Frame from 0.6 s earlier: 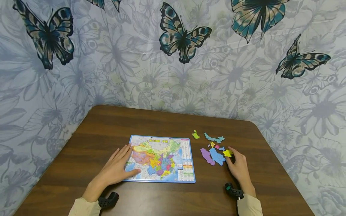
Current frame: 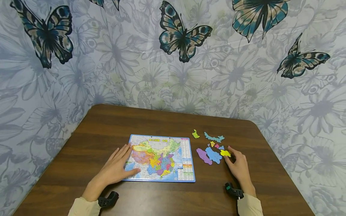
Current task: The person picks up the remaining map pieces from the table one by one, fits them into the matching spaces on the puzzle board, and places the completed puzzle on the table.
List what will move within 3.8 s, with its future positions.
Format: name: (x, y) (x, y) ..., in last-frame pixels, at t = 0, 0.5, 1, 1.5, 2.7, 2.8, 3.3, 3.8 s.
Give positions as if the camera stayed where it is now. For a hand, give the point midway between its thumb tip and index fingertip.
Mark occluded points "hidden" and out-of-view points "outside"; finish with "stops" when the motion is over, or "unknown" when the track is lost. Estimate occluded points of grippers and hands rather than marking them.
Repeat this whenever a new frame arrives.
yellow map puzzle piece: (225, 154) (226, 153) (226, 153) (226, 152) (221, 149) (221, 150) (218, 148) (214, 147)
right hand: (228, 153) (228, 153) (229, 154) (229, 153) (224, 151) (223, 152) (220, 150) (216, 149)

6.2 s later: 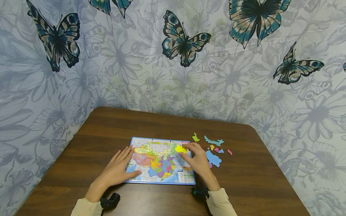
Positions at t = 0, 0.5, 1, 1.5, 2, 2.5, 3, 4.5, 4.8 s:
yellow map puzzle piece: (181, 149) (172, 152) (166, 153) (160, 154) (156, 155) (153, 156) (152, 157) stops
right hand: (180, 151) (172, 154) (164, 155) (159, 156) (154, 157) (151, 157) (149, 158) (151, 159) (153, 158)

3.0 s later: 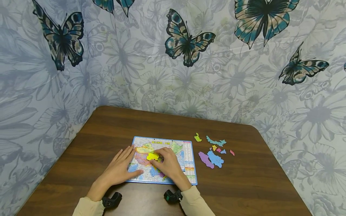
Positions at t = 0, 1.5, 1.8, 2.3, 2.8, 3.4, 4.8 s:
right hand: (151, 158) (153, 159) (154, 158) (154, 158) (156, 158) (165, 152) (186, 149)

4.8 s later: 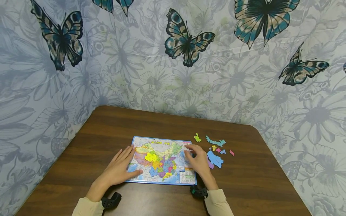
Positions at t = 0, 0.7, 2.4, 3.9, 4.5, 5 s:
purple map puzzle piece: (210, 165) (210, 165) (205, 160) (200, 159) (188, 159) (179, 157)
right hand: (184, 150) (195, 149) (205, 159) (199, 158) (188, 158) (178, 156)

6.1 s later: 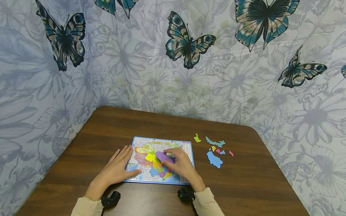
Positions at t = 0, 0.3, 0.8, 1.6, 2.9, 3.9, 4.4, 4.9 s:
purple map puzzle piece: (164, 158) (159, 159) (151, 160) (148, 162) (142, 160) stops
right hand: (162, 159) (156, 159) (149, 162) (151, 165) (147, 164) (147, 166) stops

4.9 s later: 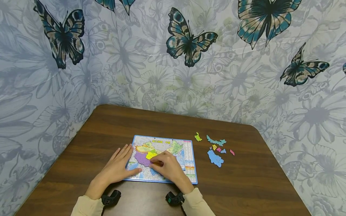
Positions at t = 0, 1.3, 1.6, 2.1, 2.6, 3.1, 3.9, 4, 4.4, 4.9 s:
right hand: (149, 166) (145, 160) (145, 160) (145, 160) (153, 158) (166, 157) (192, 155) (194, 155) (202, 154) (212, 156)

